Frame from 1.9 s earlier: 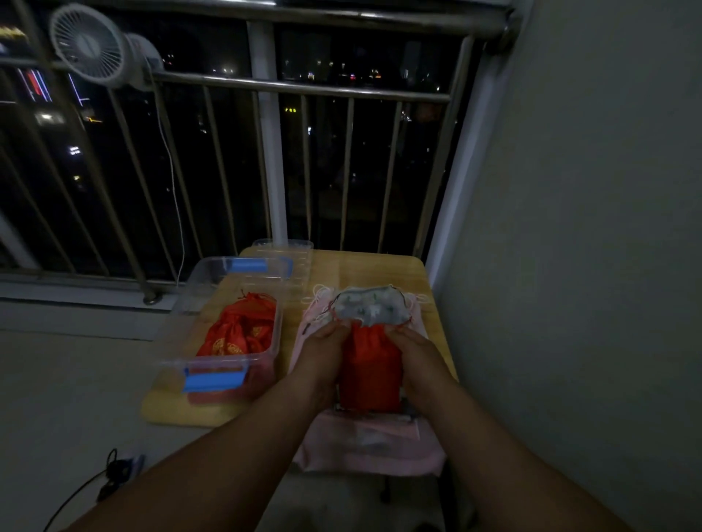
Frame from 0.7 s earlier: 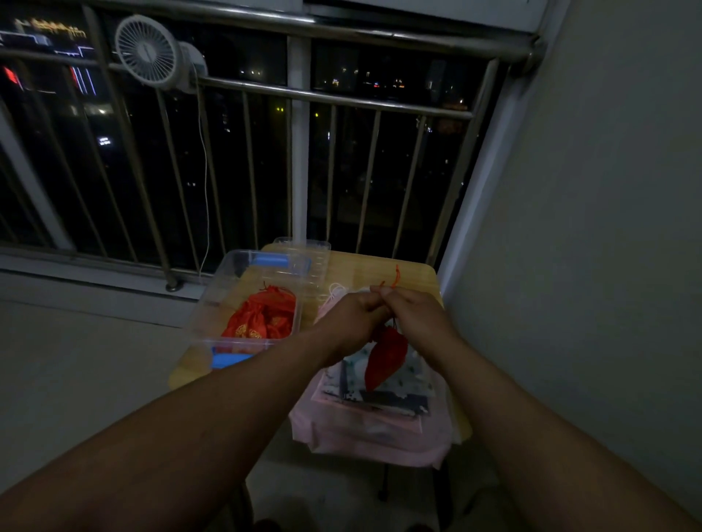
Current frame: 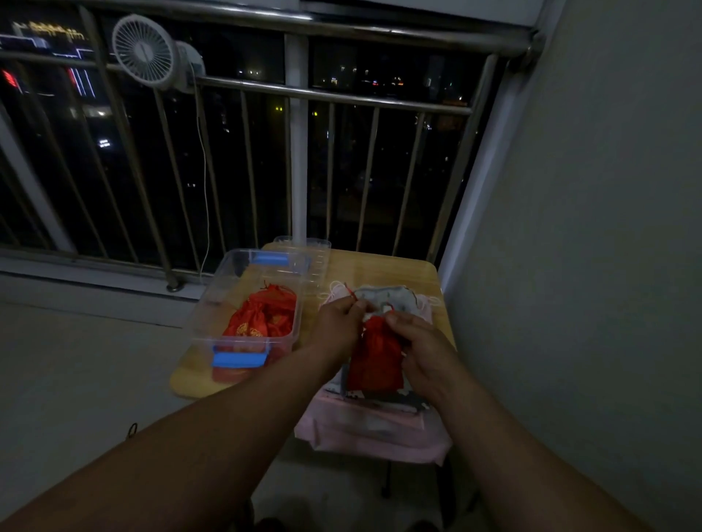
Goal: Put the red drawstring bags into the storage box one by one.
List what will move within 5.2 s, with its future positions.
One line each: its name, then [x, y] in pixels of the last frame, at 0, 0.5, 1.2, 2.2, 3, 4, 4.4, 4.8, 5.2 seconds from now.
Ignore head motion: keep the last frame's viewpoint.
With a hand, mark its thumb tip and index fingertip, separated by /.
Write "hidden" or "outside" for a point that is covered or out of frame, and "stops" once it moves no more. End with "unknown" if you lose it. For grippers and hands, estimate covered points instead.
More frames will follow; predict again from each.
red drawstring pouch with gold emblem: [376, 358] [381, 371] [387, 373] [387, 363] [377, 366] [371, 377] [372, 368] [377, 375] [376, 386]
left hand: [360, 299]/[375, 309] [370, 297]/[382, 305] [367, 330]/[366, 342] [367, 334]/[366, 340] [363, 342]/[361, 340] [367, 339]/[365, 343] [364, 336]/[365, 341] [370, 329]/[377, 337] [363, 332]/[367, 338]
right hand: [384, 317]/[377, 316] [374, 341]/[368, 342] [379, 338]/[372, 342] [375, 337]/[370, 335] [372, 340]/[366, 342] [364, 331]/[355, 335] [366, 329]/[357, 328] [379, 321]/[365, 323] [358, 329]/[353, 322]

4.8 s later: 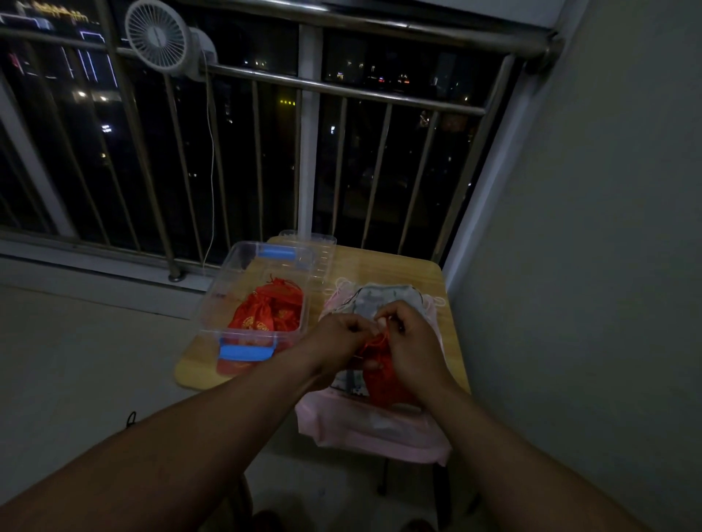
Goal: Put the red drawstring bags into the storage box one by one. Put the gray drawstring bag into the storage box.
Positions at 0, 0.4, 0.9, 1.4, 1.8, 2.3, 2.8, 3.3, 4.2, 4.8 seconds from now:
red drawstring pouch with gold emblem: [383, 373] [383, 384] [380, 380] [383, 361] [380, 352] [281, 294] [286, 308] [244, 310] stops
translucent white cactus-print drawstring bag: [382, 303] [382, 303] [382, 303] [382, 303] [382, 303] [382, 303] [382, 303] [385, 332] [399, 325] [411, 367]
left hand: [380, 327]/[386, 335] [374, 330]/[377, 335] [367, 323]/[380, 327] [376, 321]/[376, 334] [373, 317]/[379, 328] [258, 257]/[258, 264] [274, 260]/[270, 250] [364, 321]/[362, 317] [373, 312]/[365, 321] [376, 326]/[383, 320]
right hand: [388, 319]/[375, 320] [368, 327]/[363, 319] [366, 316]/[365, 313] [385, 312]/[377, 309] [398, 295]/[389, 294] [299, 268]/[299, 279] [343, 284]/[341, 293] [416, 333]/[412, 335] [426, 321]/[423, 325] [439, 316]/[418, 317]

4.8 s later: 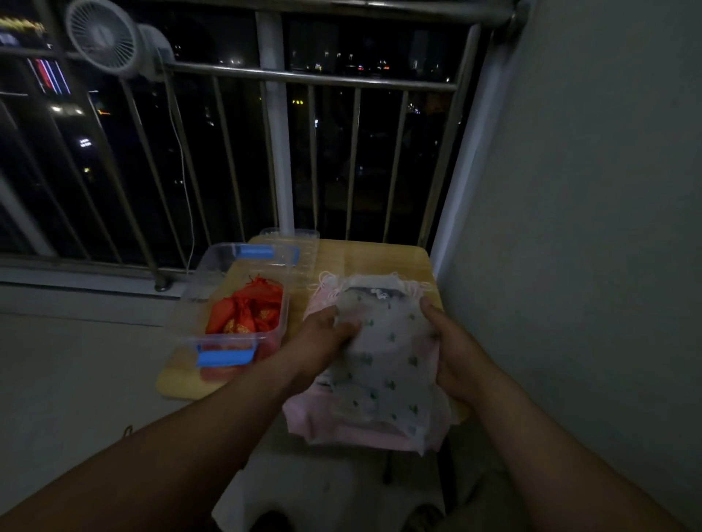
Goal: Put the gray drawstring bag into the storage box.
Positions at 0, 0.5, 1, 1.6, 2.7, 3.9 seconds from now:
translucent white cactus-print drawstring bag: [384, 360] [353, 405] [349, 401] [328, 443] [324, 430] [327, 435]
left hand: [355, 319]/[362, 312] [334, 338]/[348, 337] [290, 298]/[323, 302] [375, 288]/[369, 296] [313, 290]/[328, 307] [338, 328]/[337, 346]
right hand: [419, 302]/[399, 306] [385, 319]/[371, 319] [402, 303]/[389, 312] [360, 273]/[348, 287] [336, 338]/[329, 344] [345, 337]/[343, 351]

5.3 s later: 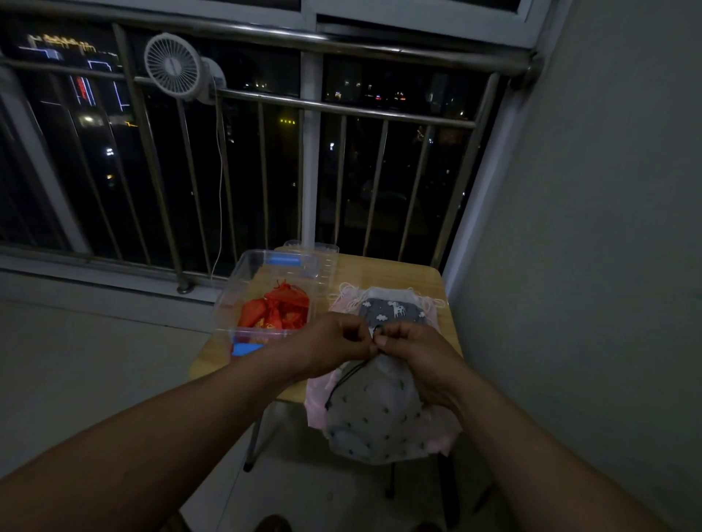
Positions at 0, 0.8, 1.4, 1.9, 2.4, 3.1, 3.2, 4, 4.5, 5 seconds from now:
translucent white cactus-print drawstring bag: [375, 406] [373, 412] [372, 428] [378, 399] [322, 336] [279, 300] [278, 302] [275, 307] stops
dark gray giraffe-print drawstring bag: [392, 315] [392, 315] [392, 315] [392, 315] [392, 315] [392, 315] [392, 315] [392, 315] [395, 337] [394, 335]
left hand: [372, 347]/[367, 348] [370, 346]/[363, 352] [367, 340]/[362, 354] [346, 342]/[343, 358] [297, 272]/[297, 289] [285, 327]/[284, 306] [282, 333]/[280, 321] [354, 294]/[355, 288] [364, 320]/[358, 319] [361, 315]/[357, 315]
right hand: [373, 344]/[370, 342] [366, 341]/[363, 340] [374, 335]/[367, 336] [382, 325]/[377, 333] [347, 286]/[349, 280] [287, 290]/[289, 289] [282, 312]/[288, 306] [405, 317]/[395, 317] [420, 331]/[413, 334] [419, 326]/[415, 324]

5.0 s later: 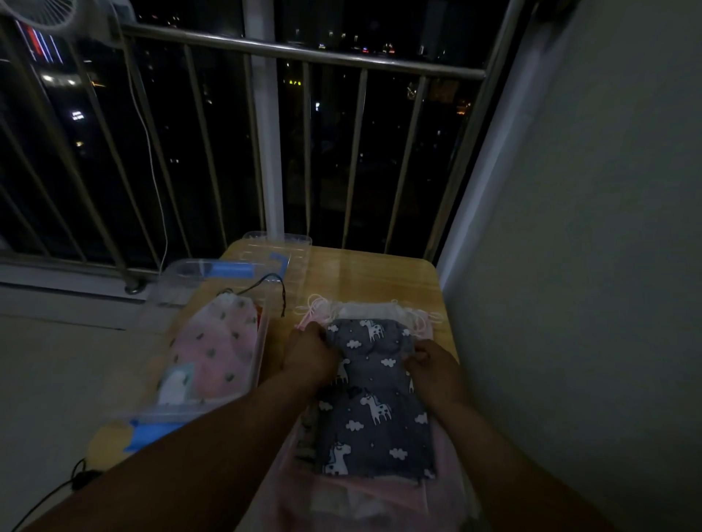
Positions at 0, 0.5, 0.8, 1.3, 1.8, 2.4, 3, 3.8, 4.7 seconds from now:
dark gray giraffe-print drawstring bag: [373, 398] [374, 395] [367, 405] [316, 422] [345, 436] [334, 485] [339, 488] [318, 527] [328, 510]
left hand: [334, 344]/[329, 341] [341, 327]/[347, 328] [350, 331]/[368, 323] [291, 346]/[318, 335] [285, 354]/[307, 362] [365, 379]/[351, 394] [348, 335]/[336, 371] [360, 345]/[381, 368] [334, 439]/[322, 448]
right hand: [409, 357]/[405, 352] [409, 331]/[404, 324] [406, 334]/[397, 348] [384, 357]/[361, 357] [410, 349]/[403, 340] [399, 365]/[388, 343] [347, 422]/[329, 425] [322, 446]/[307, 458] [338, 429]/[332, 441]

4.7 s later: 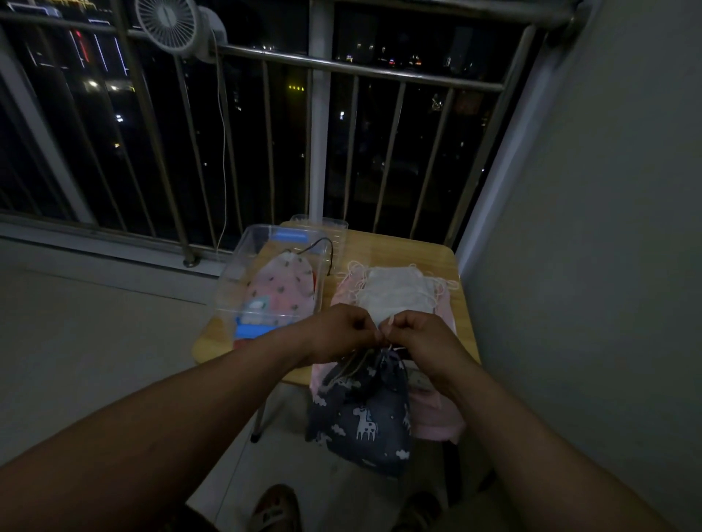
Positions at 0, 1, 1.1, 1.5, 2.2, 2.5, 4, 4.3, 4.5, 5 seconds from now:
dark gray giraffe-print drawstring bag: [364, 411] [373, 412] [379, 419] [365, 421] [386, 406] [383, 397] [284, 263] [284, 275] [283, 275] [266, 268]
left hand: [380, 333]/[371, 341] [387, 338]/[377, 345] [383, 338]/[374, 347] [386, 327]/[381, 333] [381, 325]/[371, 335] [371, 320]/[365, 332] [261, 227]/[256, 226] [294, 275]/[293, 269] [288, 311]/[289, 301] [324, 271]/[326, 255]
right hand: [383, 329]/[379, 335] [388, 329]/[385, 331] [386, 330]/[382, 332] [382, 323]/[376, 325] [384, 318]/[376, 321] [398, 306]/[397, 320] [312, 236]/[316, 233] [296, 265]/[295, 266] [288, 308]/[289, 291] [364, 267]/[356, 267]

